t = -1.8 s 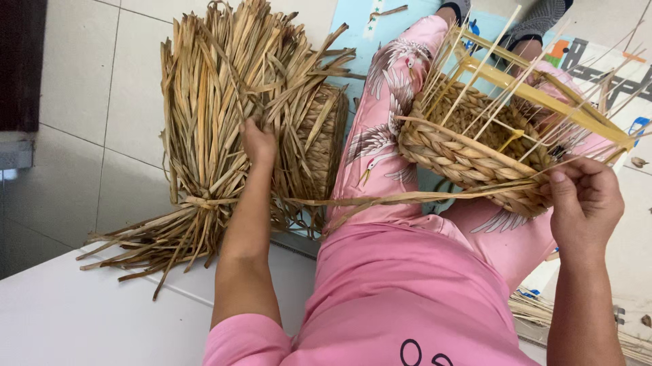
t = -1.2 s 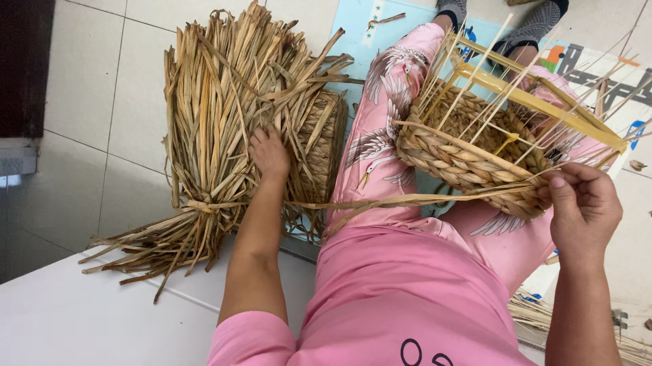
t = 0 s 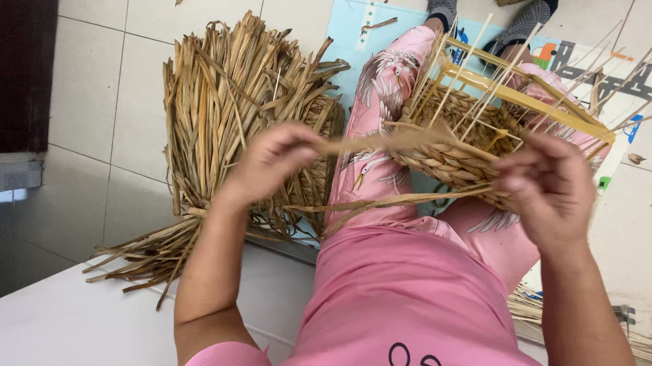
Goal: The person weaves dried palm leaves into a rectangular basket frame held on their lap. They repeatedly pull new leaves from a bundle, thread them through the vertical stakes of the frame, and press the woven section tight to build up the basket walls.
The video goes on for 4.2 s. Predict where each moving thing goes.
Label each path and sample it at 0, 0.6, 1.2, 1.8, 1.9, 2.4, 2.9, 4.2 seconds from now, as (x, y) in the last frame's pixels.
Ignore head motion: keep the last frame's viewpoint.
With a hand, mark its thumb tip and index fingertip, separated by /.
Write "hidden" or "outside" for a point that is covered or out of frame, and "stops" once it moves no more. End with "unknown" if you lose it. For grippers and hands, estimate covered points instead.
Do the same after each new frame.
partly woven rectangular basket with yellow frame: (491, 132) (501, 132) (489, 133) (481, 129) (479, 127) (494, 135) (486, 128) (484, 130)
dried palm leaf strip: (407, 140) (424, 162) (425, 158) (422, 160) (407, 154) (445, 160) (428, 151) hidden
left hand: (309, 150)/(315, 140) (490, 177)/(495, 160) (501, 175)/(502, 171) (473, 195)/(474, 181) (468, 172)/(471, 165) (467, 142)/(466, 125) (505, 170)/(497, 159) (445, 148)/(449, 144)
right hand: (509, 176)/(522, 153) (518, 179)/(522, 175) (507, 198)/(512, 194) (513, 162)/(515, 165) (513, 162)/(517, 165) (493, 166)/(501, 164) (504, 175)/(508, 171) (493, 160)/(499, 152)

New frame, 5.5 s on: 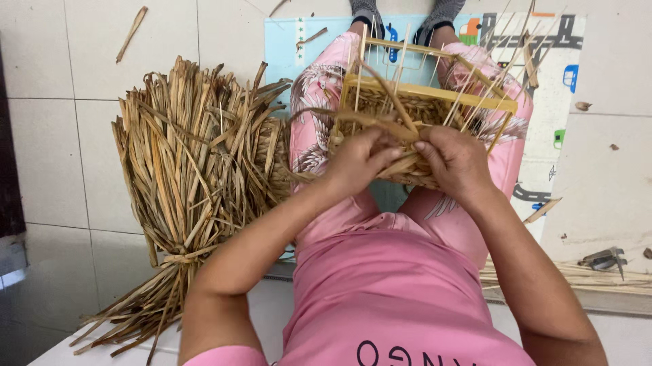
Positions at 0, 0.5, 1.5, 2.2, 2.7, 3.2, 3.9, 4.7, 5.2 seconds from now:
left hand: (397, 155)/(397, 139) (420, 143)/(416, 139) (398, 144)/(392, 135) (377, 152)/(372, 153) (349, 164)/(351, 160) (337, 140)/(335, 136) (381, 174)/(390, 148) (382, 159)/(386, 152) (403, 139)/(406, 139)
right hand: (416, 143)/(421, 140) (428, 154)/(432, 137) (420, 147)/(425, 133) (464, 141)/(459, 145) (374, 172)/(370, 146) (364, 213)/(359, 188) (423, 151)/(419, 141) (404, 142)/(409, 139) (415, 155)/(414, 146)

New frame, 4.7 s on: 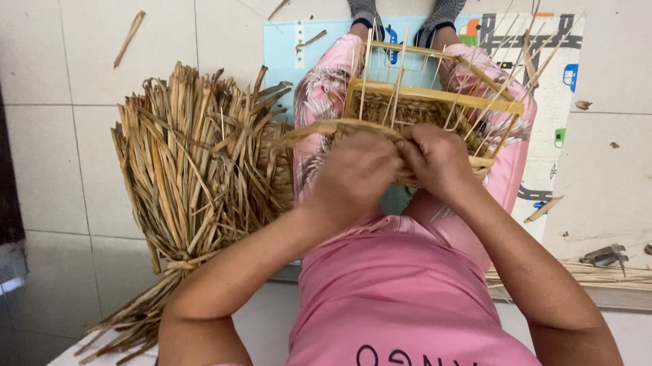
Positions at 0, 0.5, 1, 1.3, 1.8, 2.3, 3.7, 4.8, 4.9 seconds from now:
left hand: (379, 162)/(383, 155) (400, 141)/(403, 141) (364, 144)/(366, 142) (382, 168)/(373, 153) (352, 138)/(356, 133) (336, 143)/(336, 126) (357, 166)/(365, 146) (368, 132)/(369, 135) (358, 131)/(364, 135)
right hand: (401, 144)/(406, 141) (412, 156)/(411, 148) (398, 143)/(395, 138) (402, 138)/(398, 130) (405, 139)/(408, 134) (385, 150)/(392, 141) (387, 138)/(385, 130) (381, 154)/(382, 147) (381, 151)/(380, 143)

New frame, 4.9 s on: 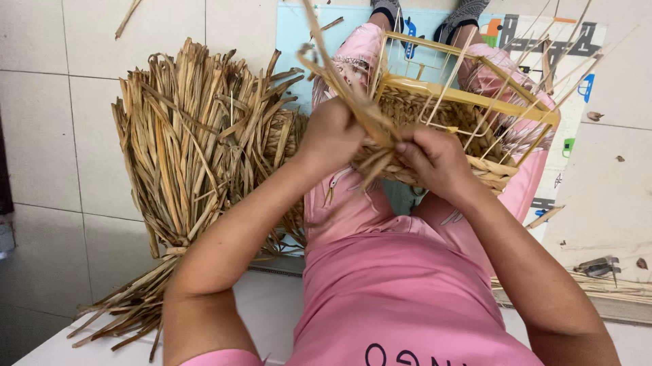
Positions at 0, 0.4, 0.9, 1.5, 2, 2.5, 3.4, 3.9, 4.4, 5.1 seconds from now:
partly woven rectangular basket with yellow frame: (456, 117) (455, 114) (456, 115) (461, 116) (447, 117) (443, 119) (442, 115) (431, 117) (431, 117) (440, 115)
dried palm leaf strip: hidden hidden hidden hidden hidden hidden (270, 127) (315, 126) (310, 94) (258, 152)
left hand: (375, 124)/(381, 129) (368, 139)/(362, 122) (360, 148)/(361, 139) (349, 132)/(347, 128) (371, 114)/(371, 104) (358, 120)/(361, 112) (280, 145)/(278, 142) (315, 134)/(317, 118) (131, 119)/(126, 120) (361, 130)/(358, 121)
right hand: (397, 147)/(397, 139) (385, 143)/(382, 133) (387, 128)/(388, 125) (372, 133)/(374, 128) (374, 131)/(378, 124) (373, 138)/(381, 128) (386, 136)/(388, 118) (368, 107)/(368, 96) (460, 72)/(461, 73) (385, 140)/(384, 138)

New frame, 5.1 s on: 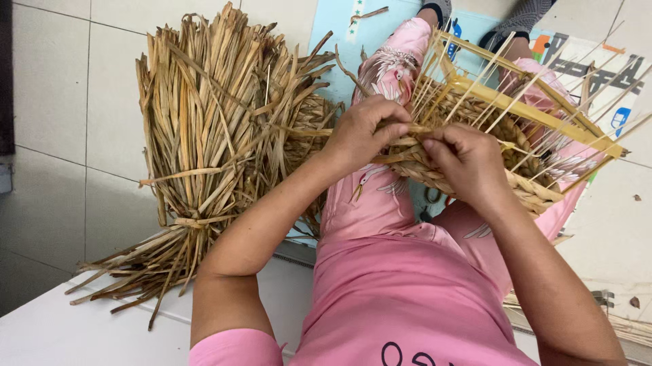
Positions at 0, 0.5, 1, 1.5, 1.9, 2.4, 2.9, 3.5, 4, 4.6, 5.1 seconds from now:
partly woven rectangular basket with yellow frame: (499, 127) (500, 128) (501, 126) (503, 126) (505, 127) (517, 136) (533, 149) (489, 141) (493, 132) (479, 125) (486, 128)
dried palm leaf strip: (295, 132) (290, 125) (286, 120) (286, 119) (282, 150) (293, 154) (445, 277) (425, 248) (432, 243) (445, 240) (447, 242)
left hand: (407, 128)/(405, 119) (406, 127)/(405, 120) (402, 137)/(404, 126) (395, 139)/(398, 131) (398, 126)/(400, 123) (406, 159)/(403, 148) (388, 60)/(384, 53) (389, 109)/(380, 95) (387, 109)/(372, 85) (556, 183)/(558, 170) (537, 194)/(547, 174)
right hand: (429, 143)/(427, 141) (426, 137)/(434, 127) (424, 148)/(422, 138) (418, 133)/(423, 126) (415, 130)/(422, 118) (449, 130)/(456, 131) (596, 238)/(601, 232) (546, 198)/(553, 192) (551, 183)/(557, 179) (552, 198)/(563, 195) (544, 194)/(544, 178)

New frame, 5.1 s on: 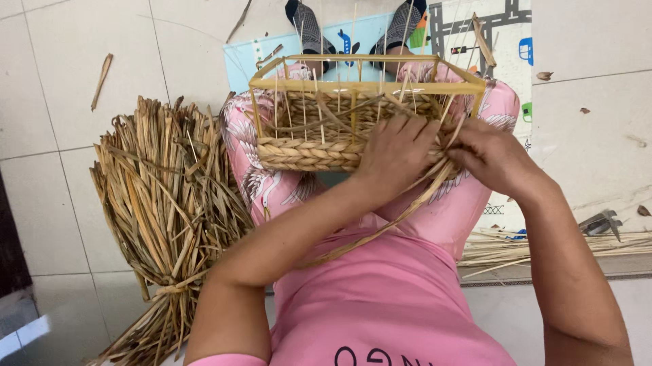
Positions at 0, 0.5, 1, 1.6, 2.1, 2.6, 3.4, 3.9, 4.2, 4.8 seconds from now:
dried palm leaf strip: (387, 228) (383, 231) (423, 193) hidden hidden hidden hidden hidden hidden hidden
left hand: (435, 156)/(436, 135) (421, 161)/(420, 158) (418, 191)/(414, 175) (393, 144)/(402, 131) (447, 133)/(443, 121) (426, 162)/(423, 150) (405, 151)/(403, 147) (378, 143)/(385, 129) (390, 157)/(391, 150) (407, 155)/(409, 146)
right hand: (451, 151)/(445, 137) (455, 136)/(453, 129) (455, 137)/(453, 134) (433, 150)/(437, 139) (451, 147)/(458, 140) (431, 145)/(429, 137) (438, 131)/(435, 127) (414, 152)/(415, 141) (416, 142)/(422, 138) (418, 140)/(421, 135)

